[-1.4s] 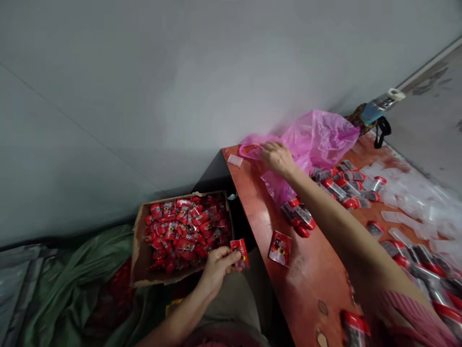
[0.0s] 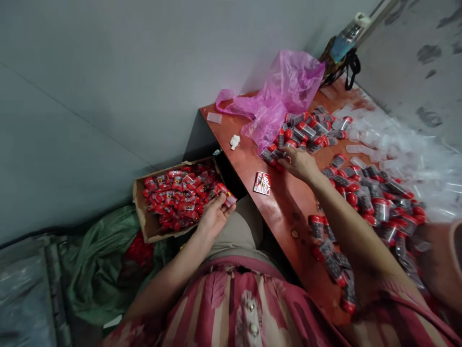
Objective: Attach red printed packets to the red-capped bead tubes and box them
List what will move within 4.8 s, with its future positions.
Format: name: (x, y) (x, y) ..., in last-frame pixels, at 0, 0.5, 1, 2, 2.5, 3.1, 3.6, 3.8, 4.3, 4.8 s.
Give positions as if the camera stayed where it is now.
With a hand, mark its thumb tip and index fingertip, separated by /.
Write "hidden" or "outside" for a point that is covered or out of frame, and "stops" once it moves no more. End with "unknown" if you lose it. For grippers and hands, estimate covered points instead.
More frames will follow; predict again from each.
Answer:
red printed packet: (226, 195) (233, 195) (239, 195) (245, 194) (249, 194) (253, 195) (251, 196) (251, 196) (245, 200) (244, 199)
red-capped bead tube: (284, 154) (276, 177) (265, 210) (265, 207) (264, 207) (265, 207) (261, 211) (261, 210) (256, 211) (255, 212)
left hand: (225, 194)/(223, 196) (231, 194)/(232, 196) (238, 194)/(241, 197) (248, 195)/(249, 199) (258, 203)/(254, 199) (264, 207)/(262, 205) (266, 212)/(263, 212) (263, 210)/(261, 211) (258, 212)/(257, 211) (259, 213)/(258, 210)

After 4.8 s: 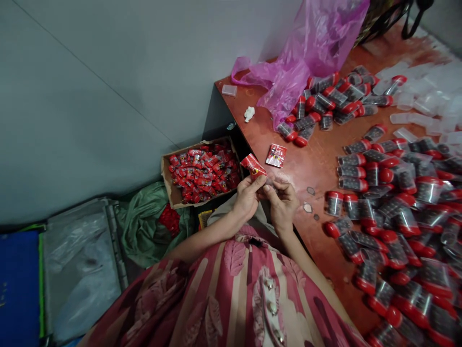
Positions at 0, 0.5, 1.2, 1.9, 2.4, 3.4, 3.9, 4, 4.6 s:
red printed packet: (253, 166) (261, 166) (266, 167) (265, 169) (265, 169) (258, 170) (257, 172) (258, 168) (251, 169)
left hand: (266, 177)/(267, 178) (268, 181)/(270, 185) (261, 183)/(265, 181) (256, 181)/(258, 183) (260, 189)/(261, 193) (252, 182)/(253, 183) (252, 185)/(253, 188) (257, 190)/(258, 194) (257, 179)/(256, 178)
right hand: (266, 188)/(271, 188) (270, 187)/(273, 188) (274, 186)/(276, 188) (268, 189)/(274, 189) (270, 187)/(275, 188) (263, 188)/(269, 189) (262, 188)/(269, 190) (262, 186)/(269, 188) (263, 190)/(260, 186)

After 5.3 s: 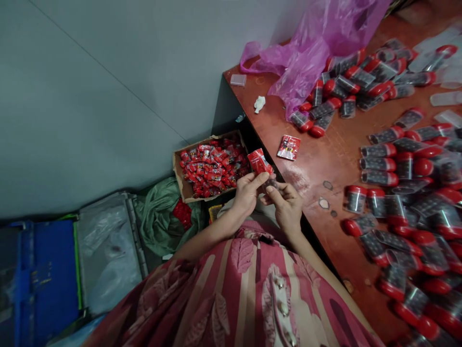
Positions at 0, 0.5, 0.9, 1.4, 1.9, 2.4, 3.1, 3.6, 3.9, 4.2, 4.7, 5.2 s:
red printed packet: (261, 164) (265, 171) (269, 175) (262, 176) (271, 183) (267, 185) (246, 193) (256, 185) (265, 181) stops
red-capped bead tube: (267, 180) (270, 185) (275, 189) (273, 192) (273, 200) (269, 202) (250, 206) (255, 203) (263, 200) stops
left hand: (268, 173)/(270, 174) (276, 181)/(279, 182) (283, 189)/(284, 188) (273, 181)/(275, 182) (273, 185)/(280, 190) (271, 187)/(276, 192) (246, 185)/(254, 189) (248, 181)/(262, 183) (255, 190)/(254, 184) (256, 193)/(256, 191) stops
right hand: (269, 188)/(270, 187) (272, 194)/(273, 196) (275, 197)/(276, 200) (272, 202)/(273, 200) (284, 201)/(276, 193) (278, 198)/(275, 200) (262, 209)/(261, 206) (258, 211)/(253, 203) (261, 203)/(263, 196) (262, 202)/(264, 194) (261, 204)/(265, 197) (263, 202)/(264, 199)

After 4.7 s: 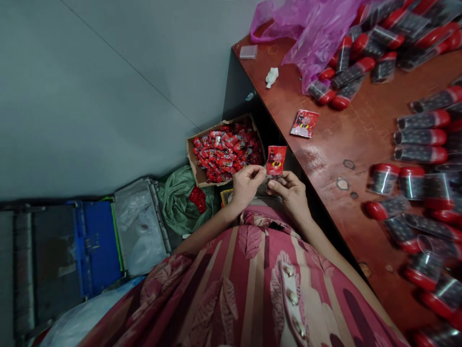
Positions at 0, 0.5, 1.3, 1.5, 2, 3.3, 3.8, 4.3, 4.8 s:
red printed packet: (276, 161) (275, 160) (271, 164) (274, 163) (266, 163) (262, 169) (259, 171) (266, 163) (291, 170)
red-capped bead tube: (274, 179) (273, 179) (271, 182) (273, 181) (267, 179) (267, 181) (263, 184) (335, 152) (359, 130)
left hand: (263, 171)/(264, 173) (264, 173)/(266, 173) (260, 174)/(261, 178) (267, 193)/(265, 197) (265, 169)/(264, 173) (262, 164)/(255, 178) (261, 163)/(253, 176) (271, 160)/(269, 163) (292, 175)/(290, 174)
right hand: (270, 183)/(274, 177) (272, 181)/(274, 179) (269, 184)/(272, 184) (269, 181)/(272, 184) (262, 185)/(267, 181) (265, 185)/(262, 182) (262, 189)/(260, 186) (328, 157)/(337, 152) (305, 162)/(305, 167)

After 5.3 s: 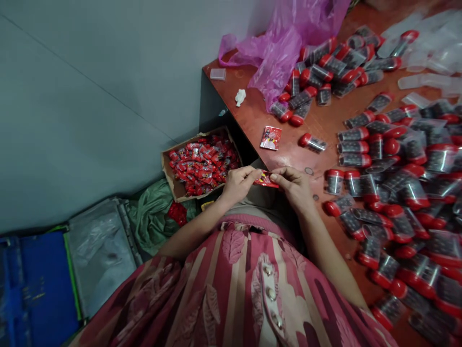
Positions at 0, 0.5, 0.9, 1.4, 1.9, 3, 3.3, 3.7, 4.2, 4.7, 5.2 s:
red printed packet: (266, 178) (261, 170) (254, 167) (252, 159) (259, 160) (255, 149) (264, 154) (268, 158) (267, 160) hidden hidden
red-capped bead tube: (313, 144) (313, 144) (318, 143) (310, 164) (281, 169) (273, 166) (275, 162) (273, 163) (270, 162) hidden hidden
left hand: (261, 171)/(258, 181) (258, 167)/(256, 169) (250, 156)/(251, 161) (244, 151)/(247, 155) (249, 153)/(252, 155) (265, 156)/(264, 157) (274, 164)/(274, 166) (277, 168)/(275, 170) (278, 171)/(274, 175) (237, 162)/(239, 162) (271, 138)/(273, 133)
right hand: (271, 176)/(272, 177) (277, 167)/(276, 168) (318, 143)/(311, 140) (314, 163)/(318, 154) (287, 173)/(291, 173) (276, 174)/(287, 172) (277, 173)/(286, 171) (280, 176)/(282, 170) (275, 172)/(279, 172) (281, 162)/(278, 161) (283, 142)/(278, 139)

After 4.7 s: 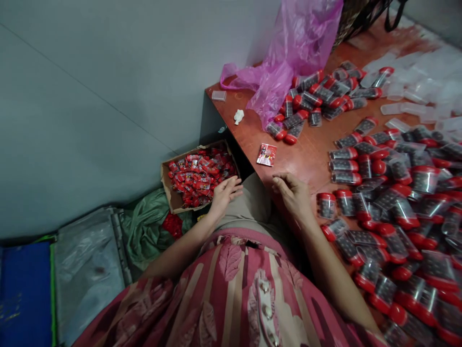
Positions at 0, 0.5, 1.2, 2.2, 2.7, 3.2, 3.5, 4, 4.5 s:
red printed packet: (266, 154) (268, 153) (261, 158) (248, 162) (246, 160) (254, 159) (256, 158) (257, 158) (253, 159)
red-capped bead tube: (275, 130) (275, 130) (275, 130) (289, 144) (298, 151) (270, 174) (271, 174) (271, 173) (264, 171)
red-capped bead tube: (293, 134) (293, 134) (293, 134) (308, 154) (311, 159) (315, 164) stops
left hand: (233, 176)/(236, 176) (267, 155)/(269, 150) (262, 158)/(262, 163) (249, 155)/(247, 161) (243, 156)/(243, 157) (255, 156)/(255, 162) (258, 156)/(257, 161) (266, 165)/(265, 168) (266, 167)/(264, 167)
right hand: (275, 178)/(273, 177) (278, 159)/(273, 156) (264, 156)/(266, 149) (297, 142)/(297, 138) (286, 158)/(293, 153) (262, 180)/(273, 175) (264, 180)/(273, 172) (266, 176)/(272, 168) (265, 176)/(268, 166)

